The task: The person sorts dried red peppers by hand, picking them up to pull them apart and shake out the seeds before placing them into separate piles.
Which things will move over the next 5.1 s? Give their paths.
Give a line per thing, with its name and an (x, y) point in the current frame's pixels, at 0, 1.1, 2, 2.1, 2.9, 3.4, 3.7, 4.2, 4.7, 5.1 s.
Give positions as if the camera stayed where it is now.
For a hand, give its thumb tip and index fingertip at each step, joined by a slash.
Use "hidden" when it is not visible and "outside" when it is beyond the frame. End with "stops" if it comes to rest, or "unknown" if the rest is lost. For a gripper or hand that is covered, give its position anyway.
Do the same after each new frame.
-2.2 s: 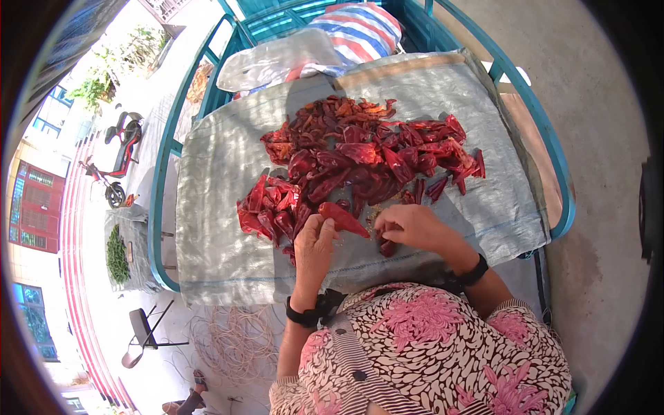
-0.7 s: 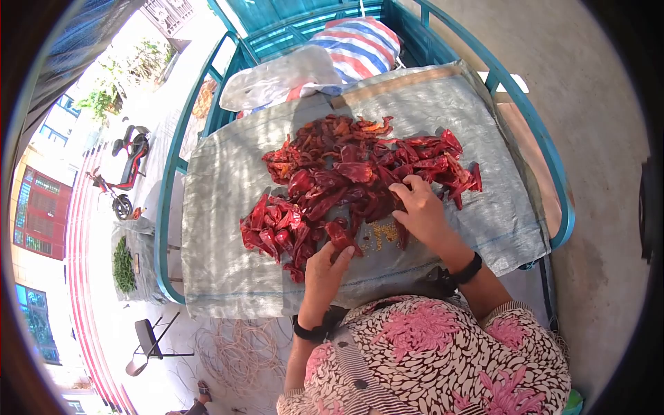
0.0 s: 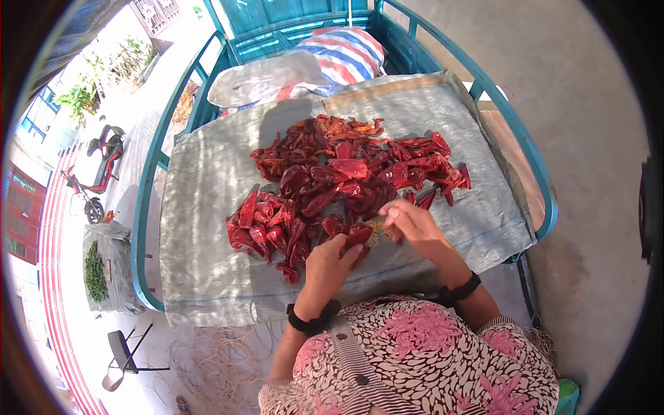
dark red dried pepper: hidden hidden hidden hidden (388, 178) (357, 225) (350, 227) hidden hidden hidden
left hand: (359, 248)/(350, 241) (369, 241)/(358, 218) (332, 233)/(336, 231) (341, 237)/(343, 233) (369, 242)/(361, 219) (356, 237)/(340, 219) (347, 239)/(328, 215) (358, 246)/(352, 226) (343, 231)/(336, 215) (351, 246)/(346, 227)
right hand: (388, 219)/(385, 214) (389, 203)/(388, 185) (376, 208)/(370, 195) (380, 207)/(375, 195) (402, 181)/(399, 164) (377, 207)/(375, 193) (372, 197)/(369, 186) (391, 189)/(383, 177) (366, 191)/(356, 178) (369, 201)/(367, 188)

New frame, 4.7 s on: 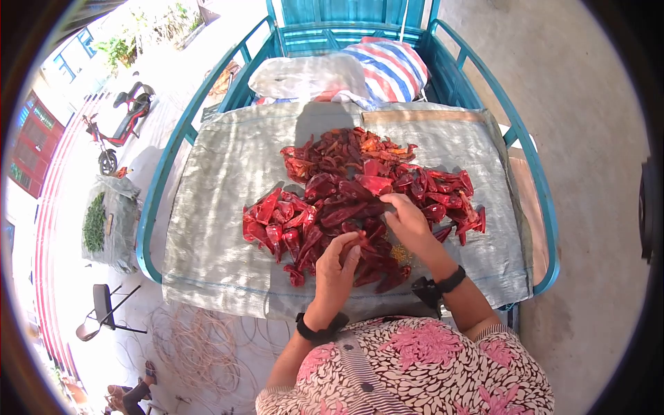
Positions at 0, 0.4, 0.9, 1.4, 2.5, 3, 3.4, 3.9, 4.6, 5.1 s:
slim dark red dried pepper: hidden hidden hidden (431, 211) (397, 246) (383, 236) (383, 236) hidden hidden hidden
oval dark red dried pepper: hidden hidden hidden hidden hidden hidden hidden hidden (458, 203) (398, 240)
left hand: (360, 250)/(357, 234) (363, 265)/(362, 246) (369, 262)/(368, 245) (388, 285)/(386, 251) (383, 255)/(379, 244) (384, 262)/(375, 238) (390, 266)/(393, 247) (388, 247)/(381, 219) (385, 241)/(385, 222) (392, 248)/(397, 225)
right hand: (388, 215)/(382, 200) (388, 224)/(389, 212) (411, 246)/(410, 229) (443, 218)/(438, 207) (414, 241)/(407, 224) (431, 232)/(437, 214) (425, 226)/(435, 208) (406, 234)/(406, 221) (441, 214)/(450, 193) (404, 241)/(403, 233)

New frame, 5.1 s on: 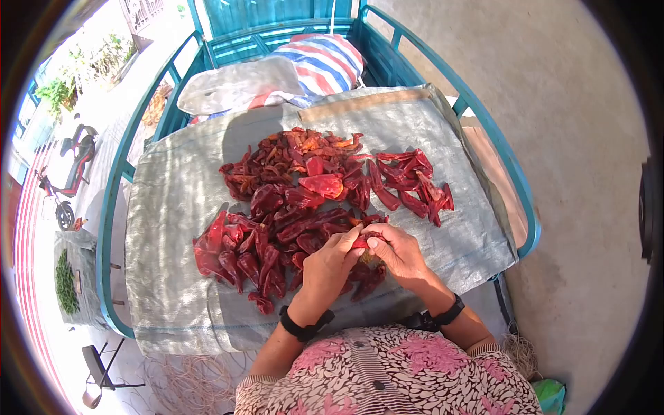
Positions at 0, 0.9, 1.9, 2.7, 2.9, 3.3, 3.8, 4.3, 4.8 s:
oval dark red dried pepper: (362, 242) (374, 241) (395, 242) (400, 280) stops
orange-red dried pepper: (323, 186) (323, 186) (323, 186) (323, 186) (323, 186) (323, 186) (334, 187) (343, 192) hidden
left hand: (358, 250)/(357, 225) (366, 252)/(369, 223) (379, 266)/(387, 241) (326, 265)/(328, 241) (286, 282)/(286, 253) (273, 247)/(266, 211) (329, 199)/(332, 170) (342, 198)/(340, 183) (349, 215)/(343, 188)
right hand: (369, 241)/(366, 232) (393, 237)/(390, 221) (410, 193)/(411, 179) (380, 196)/(373, 178) (377, 210)/(369, 191) (401, 212)/(401, 201) (358, 197)/(351, 180) (396, 199)/(402, 182) (399, 199)/(406, 178)

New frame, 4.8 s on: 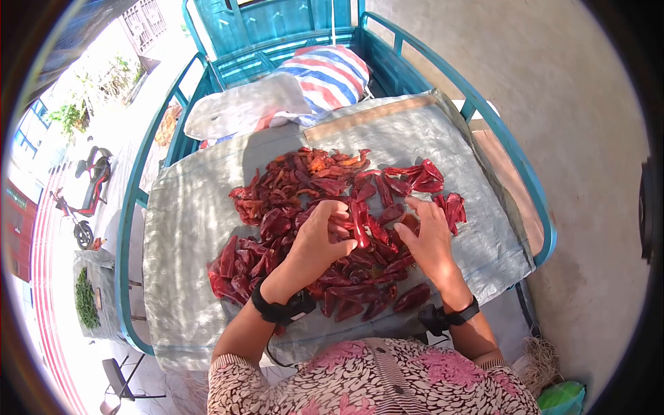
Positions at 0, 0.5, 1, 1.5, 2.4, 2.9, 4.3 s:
bright red dried pepper piece: (359, 223) (381, 238) (345, 209) hidden hidden hidden hidden
short red dried pepper: hidden hidden hidden (456, 206) (412, 253) (414, 254) hidden
left hand: (353, 239)/(346, 213) (369, 240)/(373, 229) (339, 217)/(342, 209) (366, 231)/(367, 223) (414, 268)/(402, 265) (412, 275)/(408, 239) (385, 297)/(393, 277)
right hand: (406, 219)/(411, 197) (385, 245)/(384, 224) (403, 240)/(406, 220) (409, 225)/(416, 203) (421, 248)/(421, 245) (448, 233)/(453, 222) (425, 177)/(420, 158)

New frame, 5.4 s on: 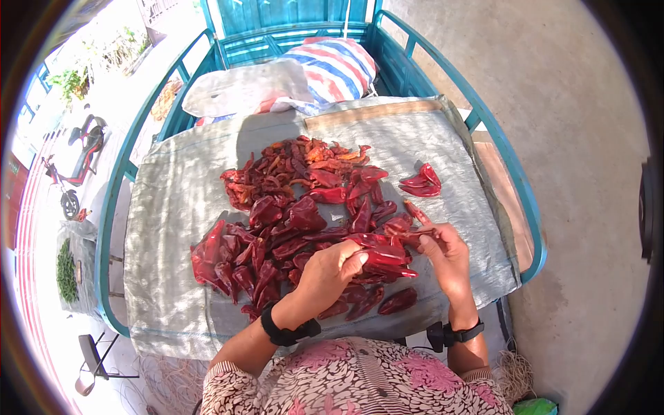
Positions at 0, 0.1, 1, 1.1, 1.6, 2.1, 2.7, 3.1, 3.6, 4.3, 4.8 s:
flat glossy red dried pepper: (378, 249) (376, 249) (328, 179) stops
small bright red dried pepper: hidden hidden hidden hidden (423, 175) (423, 175) (428, 176) hidden hidden hidden (454, 232)
left hand: (367, 256)/(364, 254) (361, 251)/(358, 254) (328, 209)/(331, 184) (324, 210)/(332, 190) (348, 225)/(344, 216) (366, 266)/(369, 250) (370, 295)/(380, 275) (376, 288)/(386, 271) (368, 289)/(377, 273) (368, 294)/(377, 279) (362, 287)/(369, 272)
right hand: (418, 240)/(418, 229) (427, 233)/(435, 213) (429, 194)/(438, 170) (424, 192)/(431, 172) (406, 216)/(408, 206) (431, 215)/(430, 204) (420, 181)/(423, 174) (414, 195)/(418, 188) (409, 179)/(403, 165) (383, 191)/(377, 165) (370, 192)/(364, 178)

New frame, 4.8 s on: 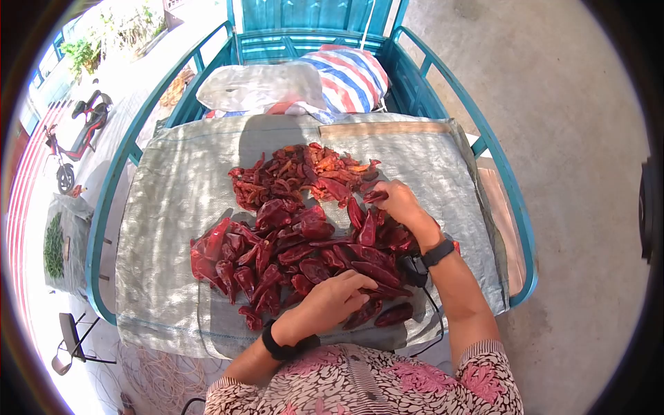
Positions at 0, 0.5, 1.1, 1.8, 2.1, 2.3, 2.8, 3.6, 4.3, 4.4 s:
wrinkled red dried pepper: (375, 196) (368, 251) (377, 267) hidden hidden hidden hidden hidden hidden hidden
long red dried pepper: hidden hidden hidden (332, 217) (306, 203) (352, 191) (398, 194) (415, 170) stops
glossy tapered red dried pepper: hidden hidden hidden hidden hidden hidden (388, 241) (380, 248) (425, 188) (425, 188)
left hand: (365, 298)/(373, 284) (358, 260)/(356, 251) (363, 259)/(364, 250) (318, 236)/(322, 230) (300, 226)/(296, 203) (353, 232)/(345, 200) (374, 256)/(365, 235) (372, 267)/(369, 247) (373, 284)/(378, 271) (376, 289)/(380, 275)
right hand: (377, 206)/(372, 192) (373, 255)/(368, 238) (385, 260)/(385, 244) (383, 220)/(383, 207) (359, 225)/(364, 210) (366, 223)/(370, 213) (392, 211)/(391, 213) (400, 235)/(405, 222) (431, 222)/(433, 210) (428, 220)/(431, 209)

